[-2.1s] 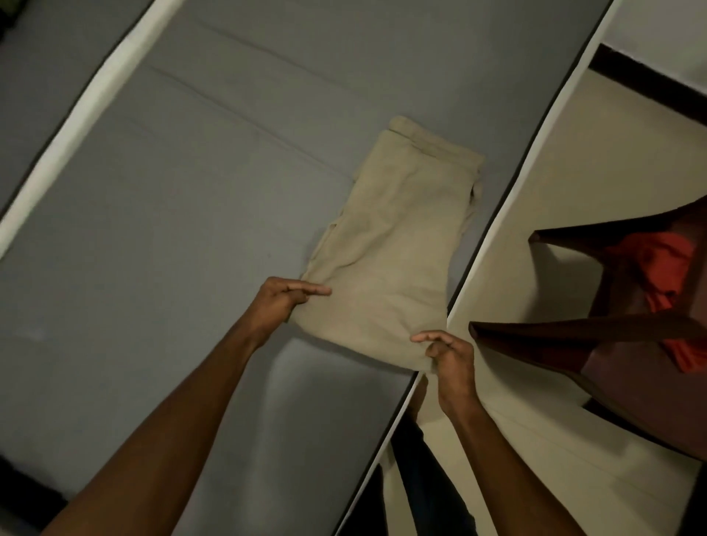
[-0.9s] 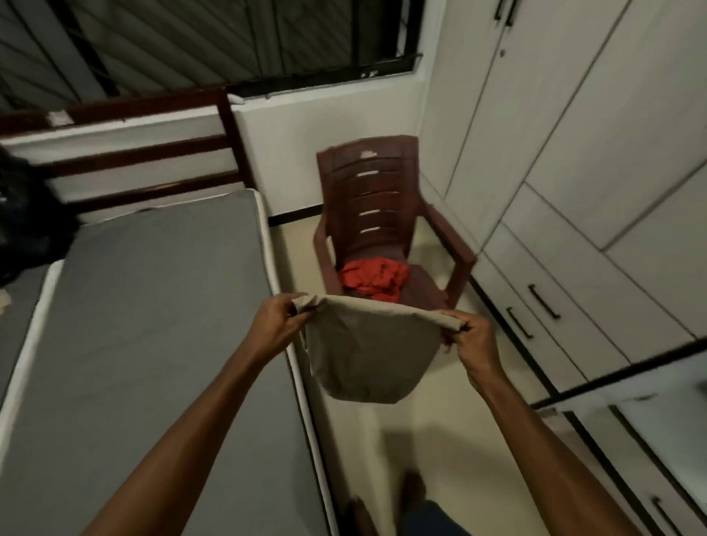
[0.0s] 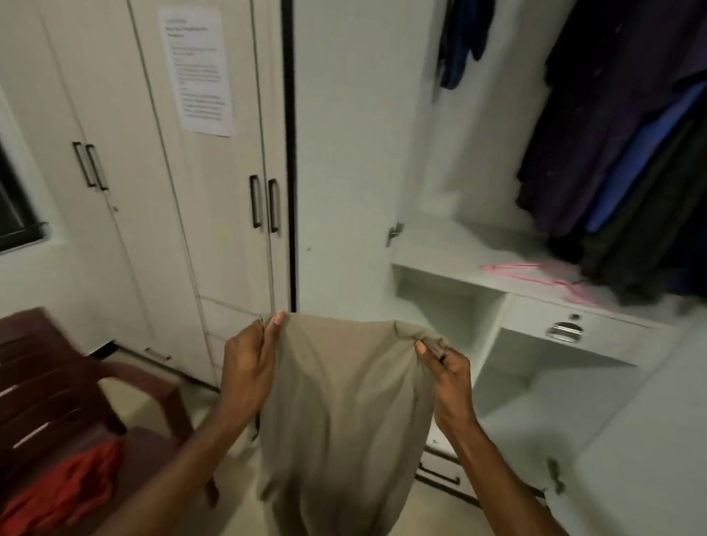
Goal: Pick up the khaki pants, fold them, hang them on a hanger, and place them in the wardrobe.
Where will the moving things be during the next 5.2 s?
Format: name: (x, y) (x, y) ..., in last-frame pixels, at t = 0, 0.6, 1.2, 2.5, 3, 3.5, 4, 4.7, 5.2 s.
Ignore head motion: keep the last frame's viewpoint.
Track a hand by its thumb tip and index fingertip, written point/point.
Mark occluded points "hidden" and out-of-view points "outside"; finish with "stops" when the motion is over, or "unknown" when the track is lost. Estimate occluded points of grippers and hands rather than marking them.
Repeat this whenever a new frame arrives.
khaki shorts: (348, 420) (473, 309) (471, 249) (465, 277) (463, 276) (469, 272) (467, 264) (454, 278) (454, 266)
pink plastic hanger: (539, 276) (539, 276) (539, 276) (539, 276) (564, 193) (540, 158) (495, 167) (496, 179) (493, 183)
left hand: (276, 315)/(271, 352) (438, 206)/(423, 235) (447, 157)/(440, 177) (492, 255)/(488, 256) (491, 260)/(484, 260) (486, 248)/(482, 252) (463, 216)/(460, 224) (461, 236)/(464, 229) (466, 233)/(468, 230)
right hand: (418, 345)/(412, 340) (555, 253)/(547, 266) (533, 183)/(530, 205) (542, 281)/(540, 275) (588, 277)/(579, 274) (531, 249)/(526, 247) (476, 238)/(475, 239) (468, 237)/(471, 233) (469, 228)/(465, 226)

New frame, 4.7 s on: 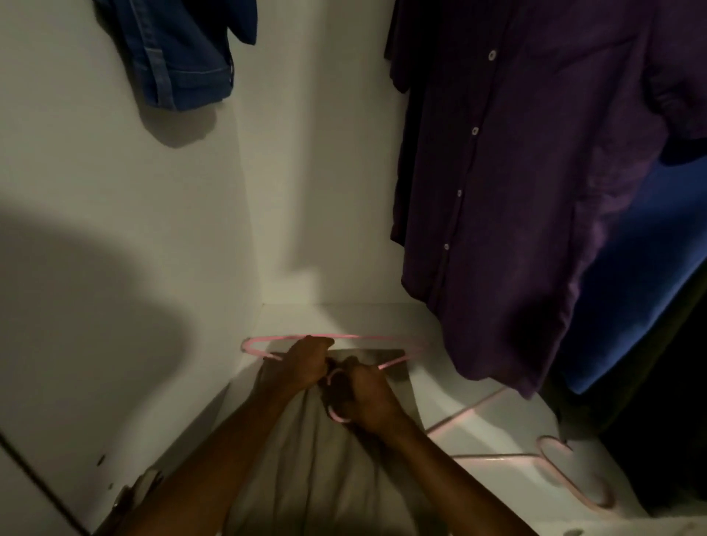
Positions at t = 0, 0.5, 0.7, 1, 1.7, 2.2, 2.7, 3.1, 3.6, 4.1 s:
khaki shorts: (331, 459) (323, 450) (325, 443) (324, 428) (329, 474) (328, 477) (332, 505) (329, 511) outside outside
pink plastic hanger: (337, 351) (336, 368) (335, 371) (340, 396) (341, 462) (331, 447) (347, 405) (344, 390) (349, 394) (369, 368)
left hand: (325, 364)/(328, 345) (331, 365)/(332, 359) (339, 347)/(343, 339) (345, 321)/(344, 317) (324, 361)/(276, 341) (272, 385)/(252, 373) (274, 390)/(261, 385) (254, 391)/(246, 393) unknown
right hand: (331, 397)/(335, 381) (328, 380)/(322, 372) (329, 383)/(319, 375) (336, 413)/(325, 399) (344, 472)/(343, 462) (361, 457)/(354, 458) (364, 410)/(358, 401) (360, 392)/(355, 384) (364, 404)/(360, 398) (394, 381)/(386, 376)

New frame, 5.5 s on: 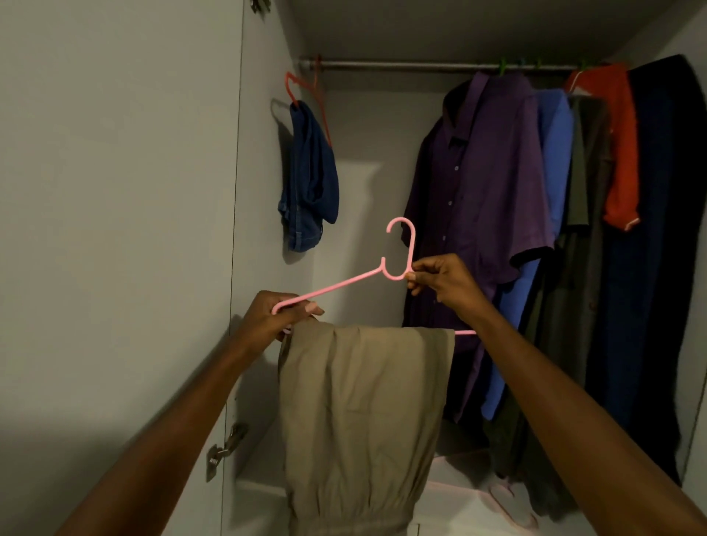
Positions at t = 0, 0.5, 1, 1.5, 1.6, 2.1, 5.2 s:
khaki shorts: (362, 425) (347, 394) (370, 397) (359, 378) (352, 379) (347, 322) (428, 203)
pink plastic hanger: (389, 293) (391, 268) (392, 251) (369, 250) (364, 250) (355, 211) (434, 110)
left hand: (315, 304)/(321, 309) (321, 259)/(306, 288) (321, 252)/(303, 283) (305, 252)/(290, 280) (304, 249)/(290, 277) (302, 209)/(293, 233) (455, 164)/(425, 162)
right hand: (411, 276)/(406, 274) (449, 283)/(471, 278) (462, 300)/(457, 300) (456, 294)/(444, 296) (447, 297)/(436, 298) (419, 251)/(411, 256) (451, 202)/(431, 205)

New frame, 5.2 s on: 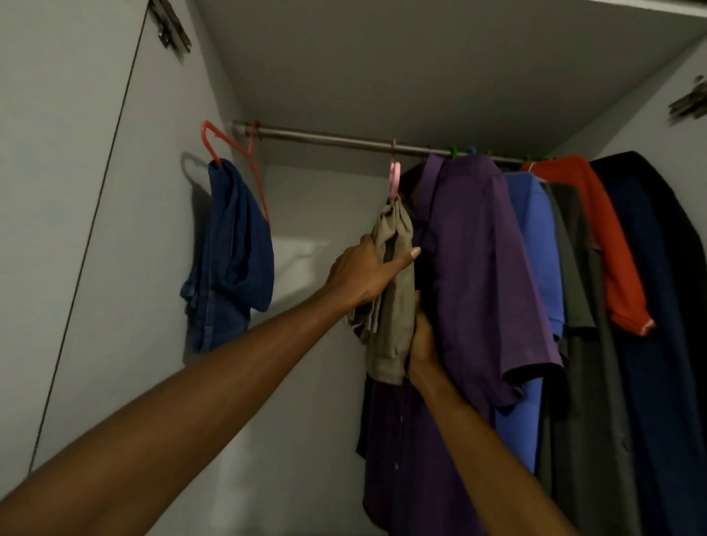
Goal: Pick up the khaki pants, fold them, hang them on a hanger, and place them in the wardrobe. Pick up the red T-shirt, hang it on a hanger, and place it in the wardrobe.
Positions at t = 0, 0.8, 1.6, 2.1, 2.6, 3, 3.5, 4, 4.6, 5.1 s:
left hand: (422, 249)/(380, 245) outside/(252, 510) unknown
right hand: (414, 295)/(388, 298) outside/(376, 496) unknown

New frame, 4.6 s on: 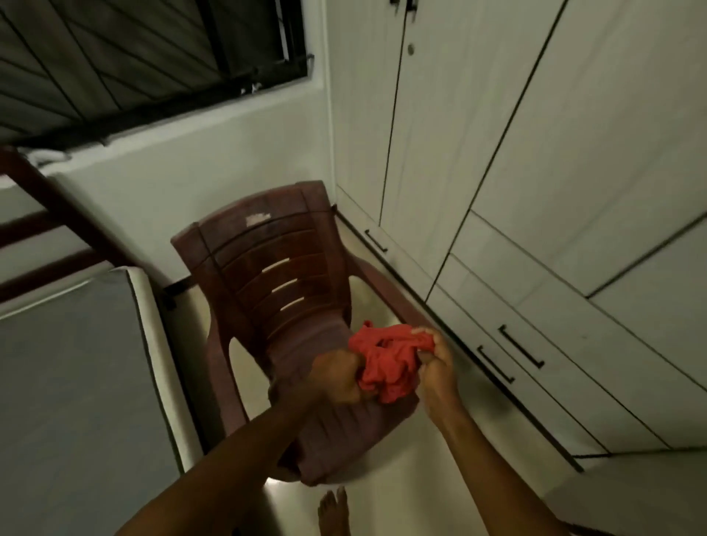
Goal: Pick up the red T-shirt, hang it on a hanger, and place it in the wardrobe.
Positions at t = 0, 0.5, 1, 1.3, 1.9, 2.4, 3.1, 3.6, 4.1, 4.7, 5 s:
red T-shirt: (389, 359) outside outside outside hidden hidden outside outside outside outside outside
left hand: (360, 386)/(343, 374) (588, 511)/(595, 450) outside outside unknown
right hand: (416, 358)/(411, 337) outside unknown

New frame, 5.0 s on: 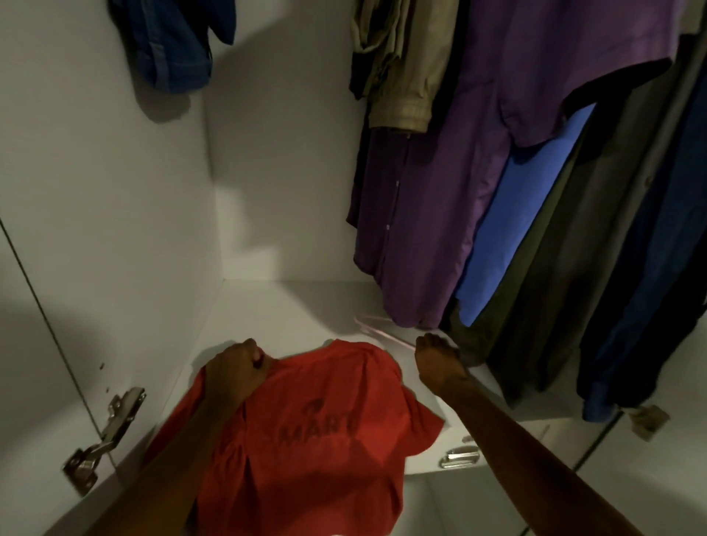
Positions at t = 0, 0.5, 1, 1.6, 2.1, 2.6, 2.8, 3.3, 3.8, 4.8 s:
pink plastic hanger: (409, 340) (320, 302) (300, 270) (299, 255) (288, 280) (302, 317) (312, 330) (328, 331) (336, 330) (342, 336)
red T-shirt: (309, 440) (306, 443) (312, 435) (312, 434) (314, 428) (317, 424) (329, 430) (340, 440) (347, 436) (344, 422)
left hand: (267, 357)/(255, 367) (260, 357)/(245, 367) (262, 371)/(273, 361) (262, 360)/(263, 351) (255, 344)/(258, 340) (247, 352)/(245, 330) (225, 350)/(232, 335) (283, 367)/(289, 345) (252, 354)/(264, 355) (278, 313)/(291, 307)
right hand: (435, 387)/(432, 375) (350, 327)/(338, 302) (324, 272)/(317, 265) (331, 256)/(323, 251) (314, 269)/(307, 268) (323, 306)/(320, 313) (336, 313)/(333, 320) (346, 313)/(343, 316) (356, 313)/(352, 315) (334, 331)/(334, 321)

